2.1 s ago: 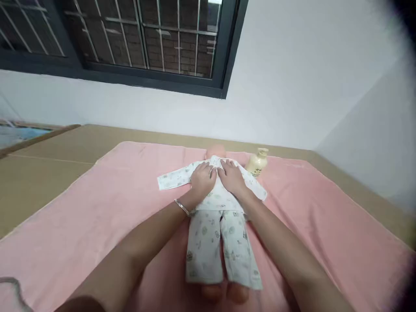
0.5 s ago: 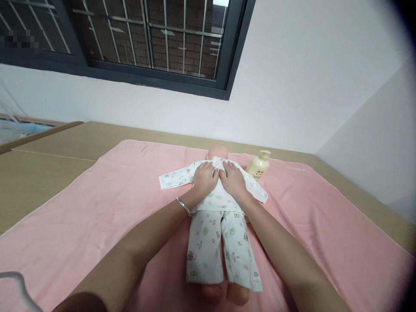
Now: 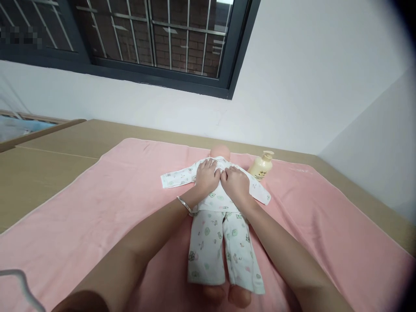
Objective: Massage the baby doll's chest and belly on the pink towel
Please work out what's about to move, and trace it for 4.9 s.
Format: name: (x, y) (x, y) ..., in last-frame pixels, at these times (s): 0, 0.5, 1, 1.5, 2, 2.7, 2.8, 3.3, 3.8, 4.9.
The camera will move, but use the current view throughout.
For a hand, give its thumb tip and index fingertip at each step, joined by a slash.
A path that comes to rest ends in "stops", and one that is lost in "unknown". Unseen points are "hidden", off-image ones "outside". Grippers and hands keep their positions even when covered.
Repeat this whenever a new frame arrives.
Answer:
left hand: (218, 169)/(218, 162) (217, 169)/(220, 170) (217, 169)/(219, 164) (217, 169)/(218, 163) (218, 168)/(215, 160) (217, 169)/(217, 167) (217, 169)/(217, 164) (217, 168)/(216, 161) (213, 165)/(215, 160) (239, 146)/(249, 150)
right hand: (225, 171)/(225, 176) (225, 170)/(225, 162) (225, 171)/(225, 162) (225, 170)/(226, 160) (224, 174)/(223, 173) (225, 170)/(225, 162) (226, 170)/(224, 165) (227, 168)/(225, 161) (221, 172)/(218, 164) (274, 151)/(276, 138)

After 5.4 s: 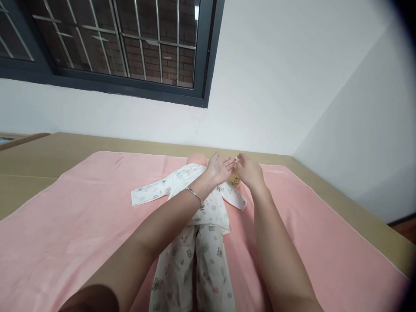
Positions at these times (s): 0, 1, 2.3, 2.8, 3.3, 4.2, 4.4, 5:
left hand: (219, 153)/(233, 155) (188, 159)/(200, 159) (190, 164)/(208, 157) unknown
right hand: (240, 162)/(238, 154) (237, 159)/(236, 158) (182, 185)/(182, 149) (121, 295)/(127, 201) (201, 207)/(213, 152) (173, 197)/(175, 162) (175, 189)/(181, 162) (194, 183)/(199, 173)

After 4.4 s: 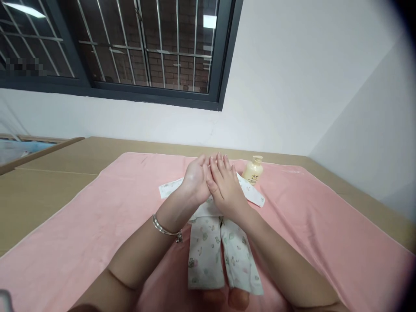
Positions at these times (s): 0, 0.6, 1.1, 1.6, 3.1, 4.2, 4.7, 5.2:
left hand: (208, 154)/(221, 152) (203, 163)/(210, 164) (208, 168)/(213, 169) (212, 175)/(212, 167) (215, 175)/(211, 168) (213, 173)/(211, 168) (212, 174)/(211, 174) (211, 177)/(211, 178)
right hand: (207, 180)/(211, 157) (215, 178)/(218, 170) (213, 180)/(216, 170) (215, 175)/(219, 168) (219, 177)/(220, 176) (218, 174)/(220, 167) (220, 174)/(219, 173) (219, 175)/(219, 172)

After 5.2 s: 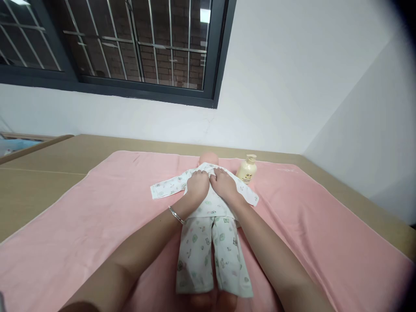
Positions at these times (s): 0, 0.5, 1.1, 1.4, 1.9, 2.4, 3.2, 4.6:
left hand: (204, 177)/(205, 178) (204, 175)/(202, 171) (208, 175)/(207, 168) (207, 175)/(205, 170) (208, 174)/(205, 172) (207, 174)/(205, 175) (206, 174)/(205, 170) (206, 175)/(206, 169)
right hand: (213, 174)/(213, 172) (212, 176)/(216, 179) (212, 175)/(213, 166) (213, 176)/(213, 172) (214, 175)/(214, 169) (214, 174)/(214, 168) (212, 174)/(214, 167) (212, 177)/(214, 183)

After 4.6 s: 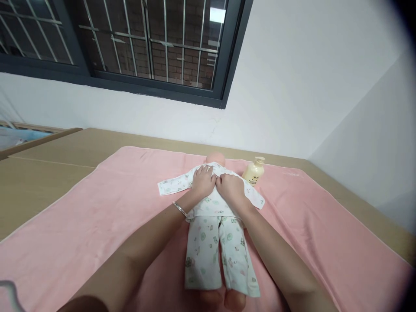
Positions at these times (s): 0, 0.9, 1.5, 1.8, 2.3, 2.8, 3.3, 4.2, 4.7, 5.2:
baby doll in white patterned pajamas: (217, 212) (217, 212) (218, 212) (219, 212) (219, 213) (218, 211) (218, 212) (262, 221) stops
left hand: (213, 174)/(214, 168) (212, 176)/(212, 170) (213, 175)/(212, 167) (213, 174)/(214, 174) (214, 176)/(213, 171) (214, 175)/(213, 168) (211, 173)/(211, 167) (224, 158)/(234, 160) (229, 159)/(237, 165) (239, 164)/(239, 152)
right hand: (219, 177)/(221, 182) (220, 175)/(221, 169) (219, 176)/(220, 168) (219, 177)/(218, 176) (220, 176)/(220, 170) (220, 173)/(219, 167) (220, 174)/(219, 163) (271, 161)/(261, 150) (316, 157)/(304, 152) (325, 158)/(302, 152)

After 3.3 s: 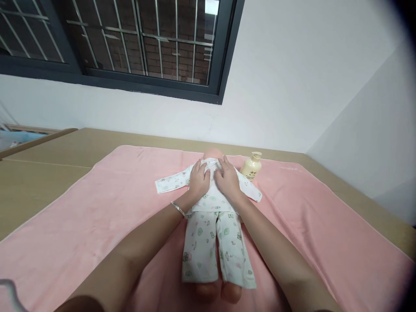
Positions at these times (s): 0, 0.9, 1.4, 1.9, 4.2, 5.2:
baby doll in white patterned pajamas: (214, 208) (255, 215) stops
left hand: (208, 169)/(208, 164) (220, 154)/(230, 156) (225, 155)/(233, 161) (233, 160)/(234, 147) (248, 197)/(247, 203) (247, 159)/(247, 155)
right hand: (216, 170)/(216, 160) (266, 156)/(257, 145) (312, 150)/(300, 145) (320, 151)/(297, 146) (270, 176)/(262, 174) (259, 157)/(253, 148)

